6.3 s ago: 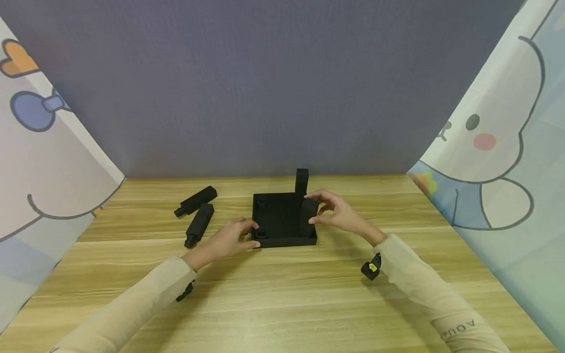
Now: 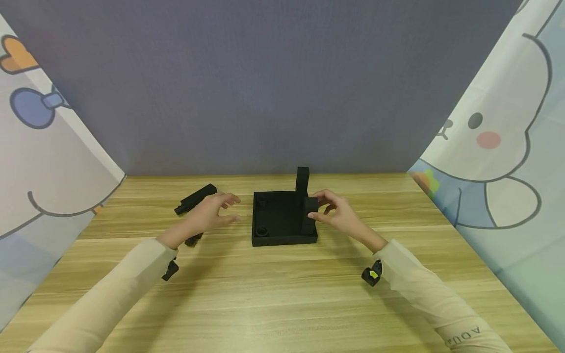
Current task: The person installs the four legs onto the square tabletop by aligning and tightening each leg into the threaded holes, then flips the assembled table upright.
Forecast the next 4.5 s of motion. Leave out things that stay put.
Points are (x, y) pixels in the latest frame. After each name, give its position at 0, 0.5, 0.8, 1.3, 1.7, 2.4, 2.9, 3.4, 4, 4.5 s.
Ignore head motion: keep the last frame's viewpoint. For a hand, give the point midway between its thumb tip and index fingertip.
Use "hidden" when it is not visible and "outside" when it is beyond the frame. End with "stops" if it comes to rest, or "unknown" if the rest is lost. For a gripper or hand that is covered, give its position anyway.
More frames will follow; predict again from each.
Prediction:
black square table leg: (200, 222) (200, 222) (201, 222) (201, 222) (201, 222) (200, 222) (200, 219) (205, 211) (215, 203) (228, 199)
left hand: (237, 212) (219, 209) (208, 207) (204, 209) (205, 209) (205, 209) (205, 205) (207, 197) (215, 187) (227, 185)

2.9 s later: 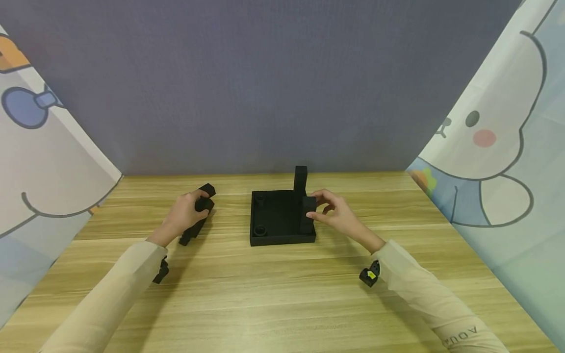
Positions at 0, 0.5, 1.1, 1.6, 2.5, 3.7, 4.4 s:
black square table leg: (198, 219) (203, 211) (213, 203) (226, 199) (242, 180) (258, 181) (258, 183)
left hand: (202, 205) (205, 196) (212, 187) (225, 185) (239, 168) (255, 169) (257, 171)

